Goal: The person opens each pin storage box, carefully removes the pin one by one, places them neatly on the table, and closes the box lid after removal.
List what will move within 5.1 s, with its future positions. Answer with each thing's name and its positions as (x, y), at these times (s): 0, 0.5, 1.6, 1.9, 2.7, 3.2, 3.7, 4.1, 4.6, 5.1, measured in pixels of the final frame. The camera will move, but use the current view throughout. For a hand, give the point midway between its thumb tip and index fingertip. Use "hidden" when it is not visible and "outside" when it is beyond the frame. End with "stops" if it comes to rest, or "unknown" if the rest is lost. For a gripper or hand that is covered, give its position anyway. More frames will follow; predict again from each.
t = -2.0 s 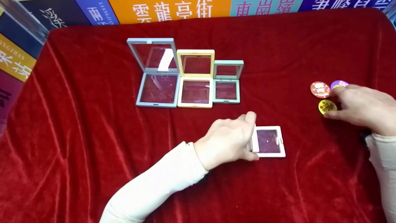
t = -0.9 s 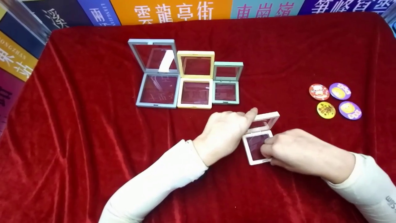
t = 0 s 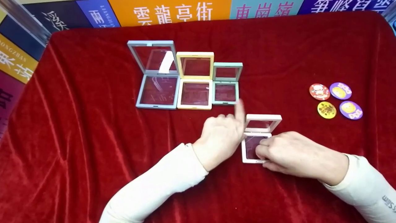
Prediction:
white display box: (259, 138) (258, 134) (256, 88) (254, 86) stops
left hand: (244, 114) (241, 143) (241, 145) (241, 145) (241, 145) (240, 142) (184, 62) (163, 52) unknown
right hand: (271, 160) (270, 153) (260, 110) (260, 106) (258, 105) (257, 104) (253, 101) (202, 117) (178, 118) (179, 119)

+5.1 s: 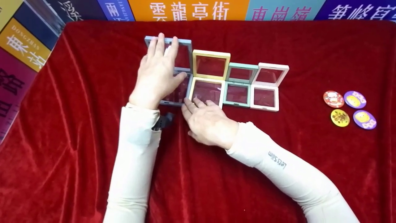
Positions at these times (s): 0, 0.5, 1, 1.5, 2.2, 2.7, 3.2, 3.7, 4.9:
large blue display box: (170, 72) (171, 76) (170, 82) (170, 85) stops
left hand: (185, 54) (179, 50) (177, 59) (176, 77) (175, 93) (176, 97) (176, 99) (176, 100) (205, 63)

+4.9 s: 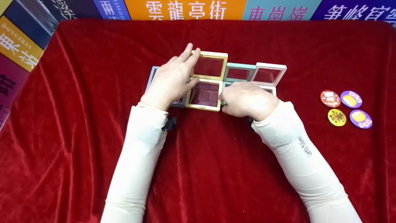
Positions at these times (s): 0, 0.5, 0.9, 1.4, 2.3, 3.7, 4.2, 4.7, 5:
yellow display box: (207, 81) (207, 83) (206, 87) (205, 92) stops
left hand: (203, 63) (201, 62) (197, 63) (197, 75) (192, 98) (195, 104) (195, 104) (195, 102) (208, 94)
right hand: (232, 107) (232, 107) (232, 108) (232, 110) (223, 100) (219, 106) (259, 93) (257, 96) (257, 96)

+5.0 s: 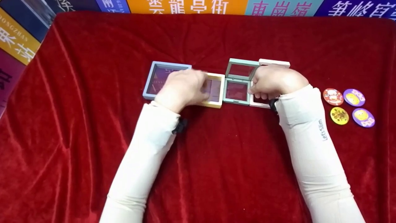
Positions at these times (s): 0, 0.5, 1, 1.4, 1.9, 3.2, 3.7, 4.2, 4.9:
small green display box: (239, 81) (239, 81) (239, 81) (240, 82) (240, 83) (240, 89) stops
left hand: (209, 90) (219, 73) (230, 72) (236, 72) (238, 77) (232, 86) (231, 86) (229, 91) (227, 94)
right hand: (259, 93) (260, 90) (254, 105) (253, 106) (253, 107) (253, 109) (263, 108) (256, 107) (265, 109)

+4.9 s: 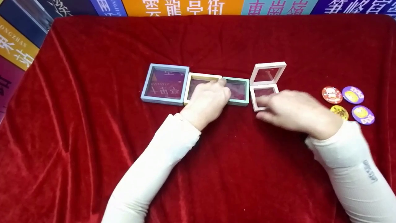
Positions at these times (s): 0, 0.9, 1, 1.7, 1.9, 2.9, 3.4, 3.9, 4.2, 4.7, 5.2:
white display box: (267, 85) (265, 83) (265, 83) (264, 83) (265, 83) (267, 90) (266, 90) (267, 93) stops
left hand: (225, 95) (226, 96) (226, 96) (235, 96) (245, 81) (264, 77) (262, 77) (261, 83) (261, 85) (261, 88) (261, 91)
right hand: (263, 109) (279, 102) (279, 102) (278, 102) (279, 102) (279, 102) (278, 100) (281, 100) (284, 101) (285, 93) (281, 97)

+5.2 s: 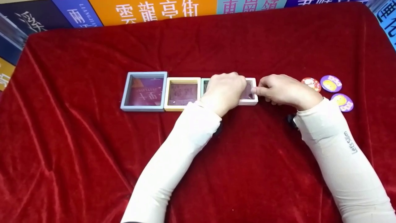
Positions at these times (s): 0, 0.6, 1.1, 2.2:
white display box: (244, 91) (244, 91) (243, 90) (239, 45)
large blue display box: (144, 91) (144, 91) hidden (153, 51)
yellow display box: (183, 94) (183, 94) hidden (187, 50)
small green display box: (215, 92) (215, 92) (215, 91) (214, 45)
right hand: (261, 92) (259, 93) (224, 106) (229, 56)

